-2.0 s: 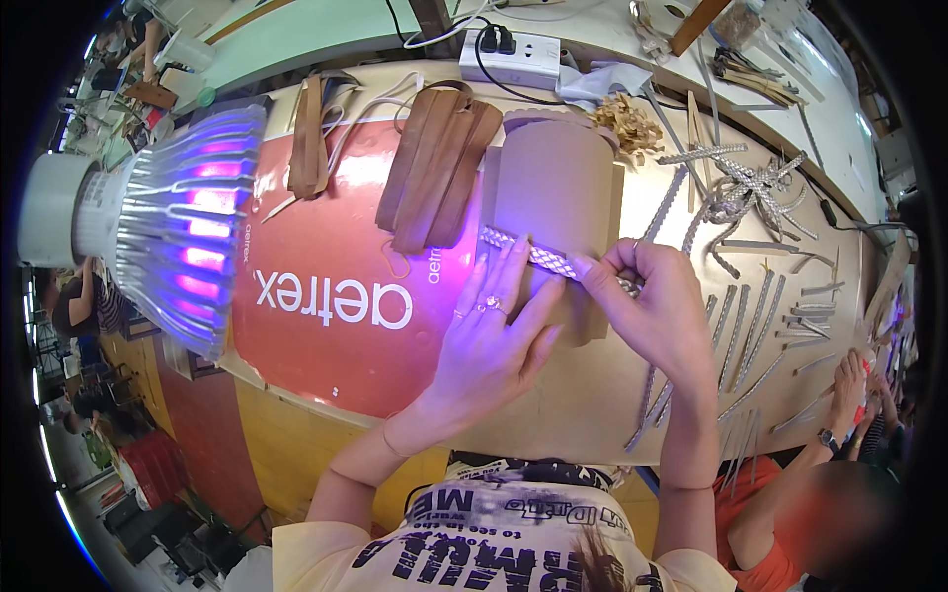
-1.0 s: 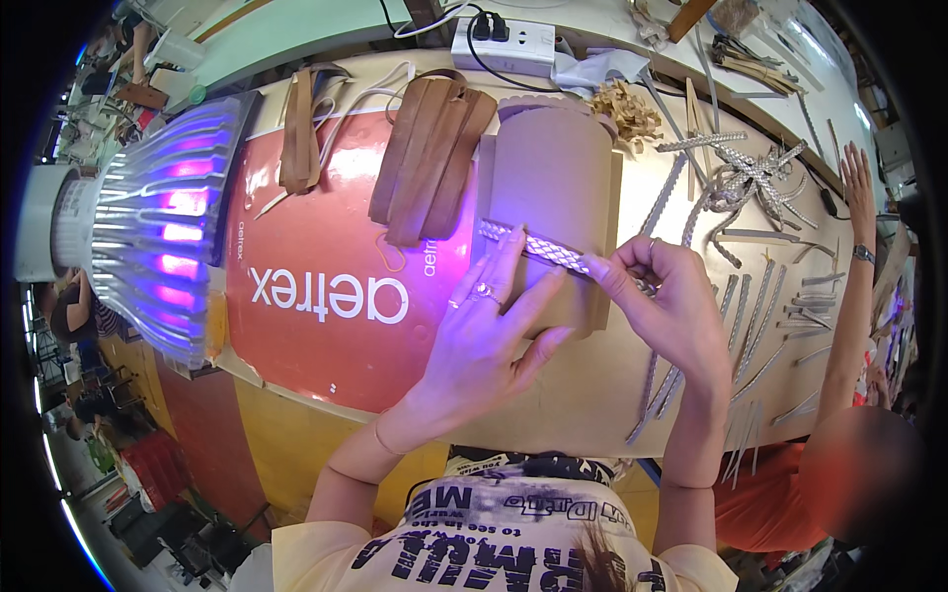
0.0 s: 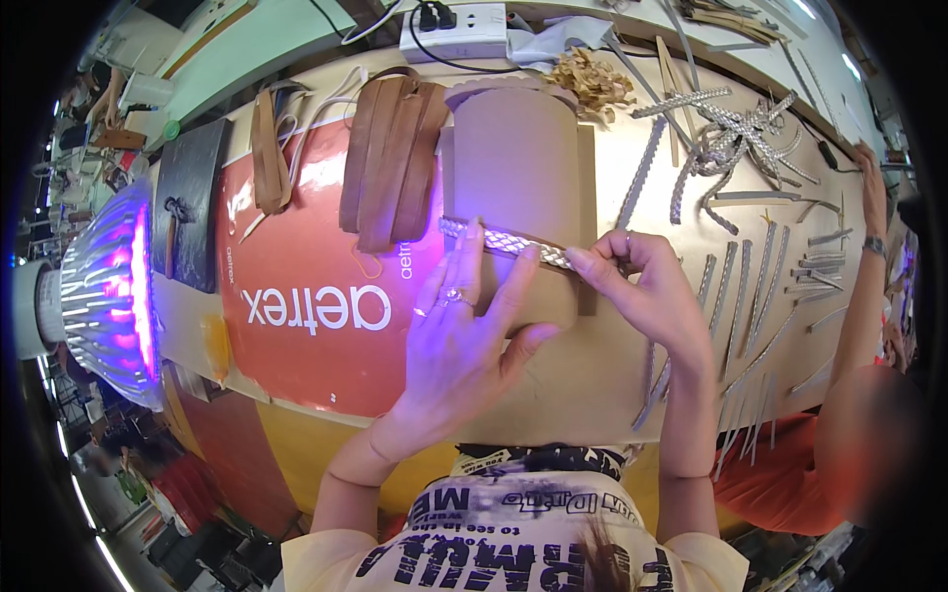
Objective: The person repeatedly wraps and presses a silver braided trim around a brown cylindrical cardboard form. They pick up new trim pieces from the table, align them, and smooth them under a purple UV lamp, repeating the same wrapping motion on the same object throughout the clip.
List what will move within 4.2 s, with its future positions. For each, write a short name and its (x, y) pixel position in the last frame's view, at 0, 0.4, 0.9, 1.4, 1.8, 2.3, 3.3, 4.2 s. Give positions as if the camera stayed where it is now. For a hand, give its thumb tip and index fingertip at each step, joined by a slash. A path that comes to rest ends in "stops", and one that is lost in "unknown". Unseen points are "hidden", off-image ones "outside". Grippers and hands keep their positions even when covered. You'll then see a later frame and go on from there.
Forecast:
silver braided trim strip: (521, 247) (515, 250) (509, 251) (515, 253) (512, 255) (498, 257) (522, 256) (585, 214)
brown leather strip: (512, 235) (508, 240) (499, 244) (502, 242) (497, 244) (488, 246) (519, 248) (425, 197)
left hand: (548, 327)/(528, 249) (533, 325)/(529, 246) (521, 322)/(521, 245) (525, 317)/(533, 252) (515, 316)/(527, 252) unknown
right hand: (570, 255)/(585, 277) (582, 275)/(592, 293) (567, 272)/(572, 290) (578, 274)/(574, 285) (567, 271)/(563, 281) (559, 273)/(568, 284) (518, 339)/(584, 255) (585, 254)/(602, 232)

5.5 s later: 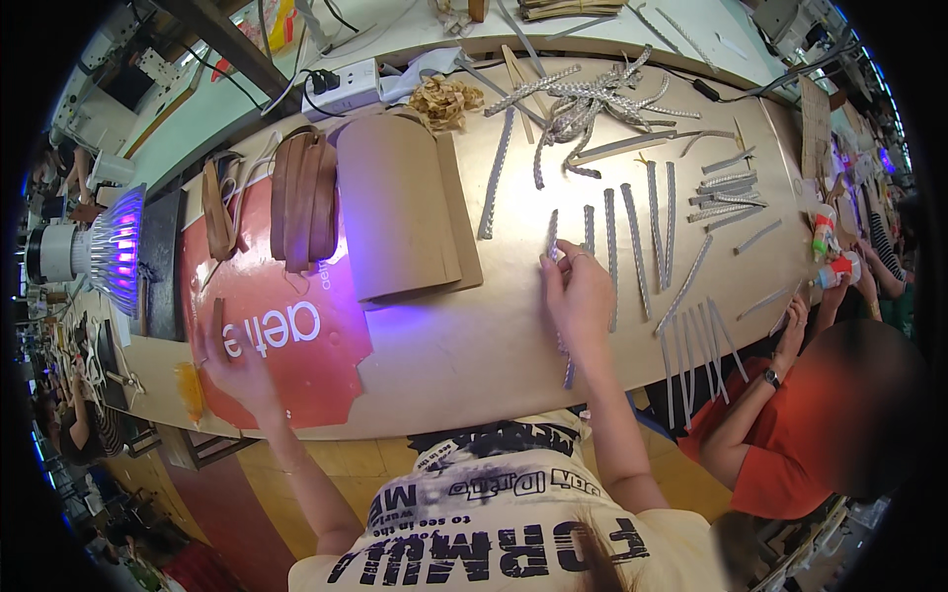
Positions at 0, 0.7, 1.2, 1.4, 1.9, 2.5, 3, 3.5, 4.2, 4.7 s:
silver braided trim strip: (554, 249) (549, 258) (509, 247) (503, 245) (509, 248) (495, 264) (525, 255) (487, 185) (394, 213) (377, 191)
brown leather strip: (219, 326) (218, 355) stops
brown leather strip: hidden hidden hidden hidden hidden (304, 300) (429, 224) (389, 217) (374, 224) (386, 219)
left hand: (234, 328)/(208, 315) (279, 226)/(276, 208) (334, 146)/(338, 137) (329, 152)/(330, 140) (348, 141)/(347, 138) (316, 364)/(319, 360) (374, 197)/(378, 193) (353, 228)/(351, 214) (352, 233)/(346, 216) (357, 239)/(347, 220)
right hand: (543, 263)/(559, 250) (554, 279)/(550, 274) (516, 257)/(518, 259) (510, 256)/(513, 258) (515, 258)/(517, 262) (504, 273)/(505, 275) (537, 253)/(535, 254) (498, 191)/(501, 194) (397, 208)/(403, 219) (373, 201)/(381, 196)

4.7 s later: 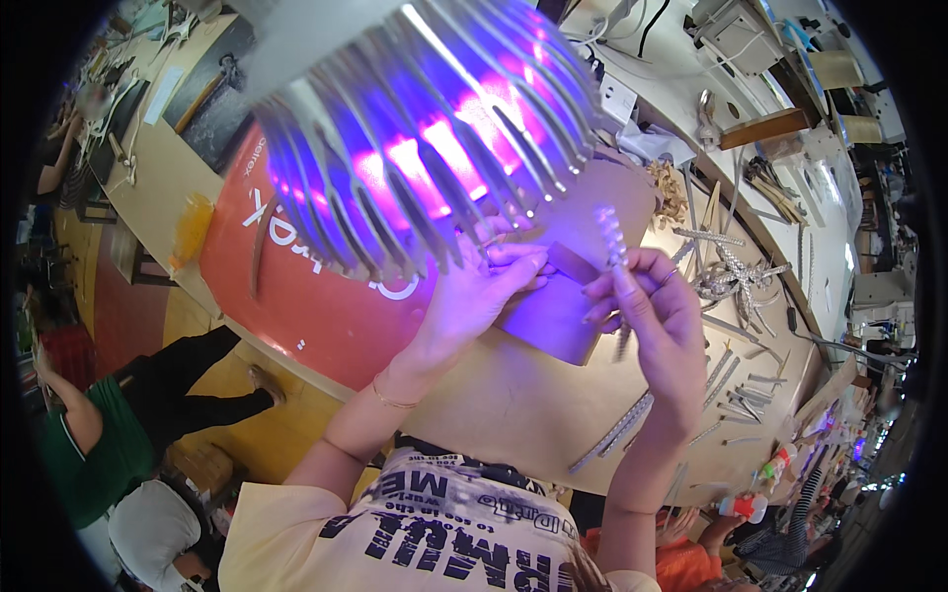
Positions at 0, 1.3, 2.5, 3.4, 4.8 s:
silver braided trim strip: (618, 263) hidden (583, 268) hidden hidden
brown leather strip: (570, 263) hidden hidden hidden (544, 303)
left hand: (534, 259)/(525, 223) (459, 220)/(447, 152) (548, 267)/(555, 258) (529, 268)/(538, 254) (412, 355)/(535, 327)
right hand: (617, 275)/(609, 263) (555, 213)/(566, 180) (584, 272)/(584, 266) (577, 271)/(578, 265) (550, 296)/(536, 275)

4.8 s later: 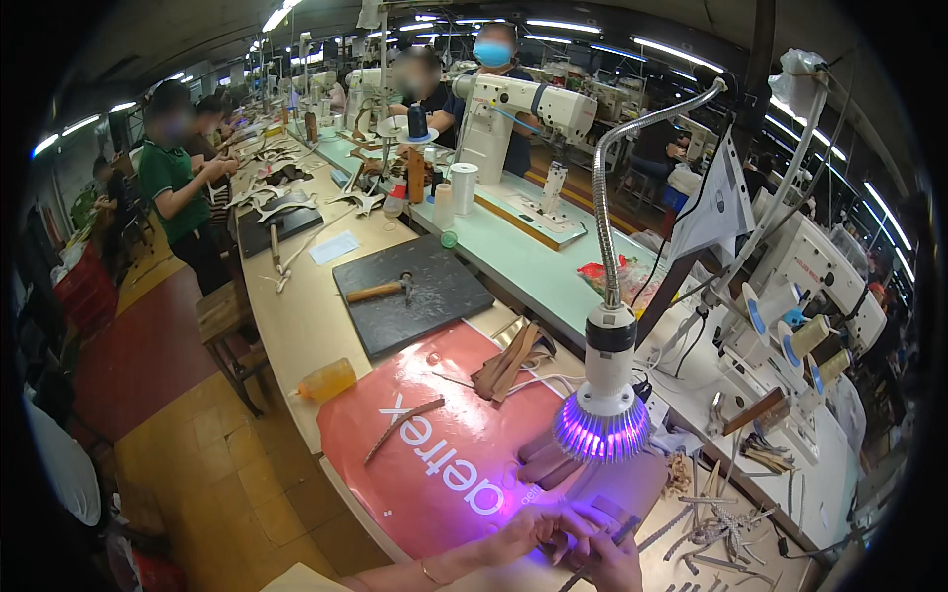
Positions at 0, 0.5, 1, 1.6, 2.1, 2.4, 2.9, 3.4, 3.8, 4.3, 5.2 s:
silver braided trim strip: hidden hidden hidden (662, 537) (631, 556) (648, 544) (651, 559) (648, 542) (670, 531) (625, 507) (568, 492)
brown leather strip: (592, 518) (596, 528) (589, 523) (612, 507) (606, 521) (627, 521) (617, 535) (597, 525) (612, 518) (601, 515) (602, 516)
left hand: (529, 519)/(590, 524) (522, 514)/(599, 521) (523, 527)/(590, 533) (591, 504)/(588, 486) (596, 504)/(594, 500) (623, 476)/(623, 459) (651, 480)/(652, 464) (578, 499)/(592, 502) (586, 502)/(591, 500) (585, 511)/(589, 507) (583, 513)/(588, 511)
right hand: (591, 522)/(583, 510) (555, 528)/(567, 505) (568, 528)/(582, 508) (639, 544)/(658, 525) (611, 545)/(626, 541) (618, 542)/(636, 540) (621, 551)/(621, 550) (612, 539)/(609, 540) (639, 537)/(642, 540) (632, 512)/(637, 499) (589, 409)/(579, 393)

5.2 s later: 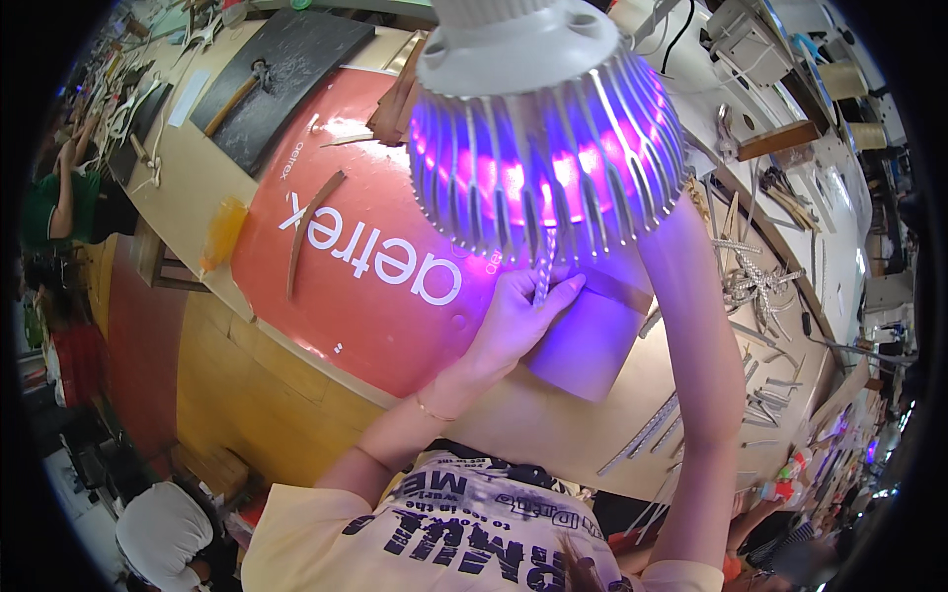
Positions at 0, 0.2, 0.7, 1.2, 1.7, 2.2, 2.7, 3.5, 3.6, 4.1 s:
silver braided trim strip: (547, 259) (527, 267) (603, 300) (588, 284) (587, 282) (585, 281) (582, 278) (590, 278) stops
left hand: (577, 286)/(584, 279) (575, 284)/(585, 274) (572, 292)/(583, 280) (567, 293)/(578, 279) (565, 292)/(577, 277) (552, 285)/(569, 278) (552, 288)/(564, 281) (552, 284)/(567, 276) (550, 281)/(563, 274) (556, 260)/(565, 269)
right hand: (543, 127)/(519, 106) (531, 93)/(507, 80) (609, 303)/(605, 298) (605, 289)/(602, 282) (604, 285)/(606, 281) (603, 279)/(607, 283) (600, 275)/(603, 279) (601, 276)/(601, 283) (598, 277)/(601, 286) (598, 274)/(614, 254)

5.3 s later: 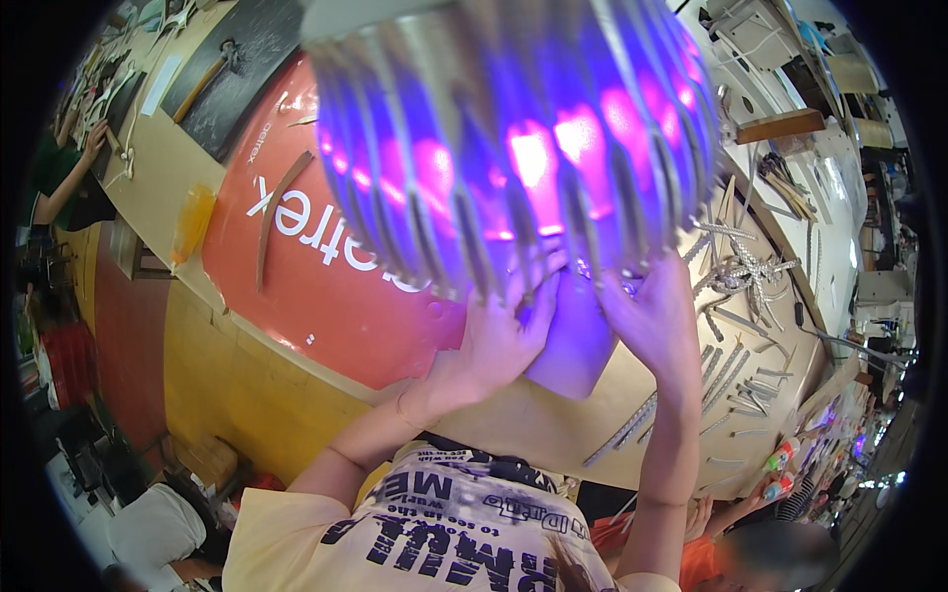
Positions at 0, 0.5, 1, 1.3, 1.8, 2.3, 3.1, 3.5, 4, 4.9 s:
silver braided trim strip: (587, 271) (612, 283) (609, 287) (610, 287) (618, 293) (606, 289) (616, 289) stops
left hand: (552, 282)/(560, 250) (550, 298)/(566, 258) (547, 295)/(564, 260) (543, 305)/(586, 263) (536, 315)/(593, 276) (563, 361)/(611, 306) (591, 370)/(616, 298) (588, 372)/(616, 298) (589, 374)/(615, 302) (591, 358)/(617, 281)
right hand: (599, 269)/(620, 240) (627, 292)/(649, 270) (626, 293)/(650, 279) (624, 291)/(648, 283) (641, 300)/(640, 308) (630, 296)/(631, 309) (643, 298)/(645, 303) (639, 297)/(639, 305) (631, 296)/(629, 303) (626, 297)/(620, 305)

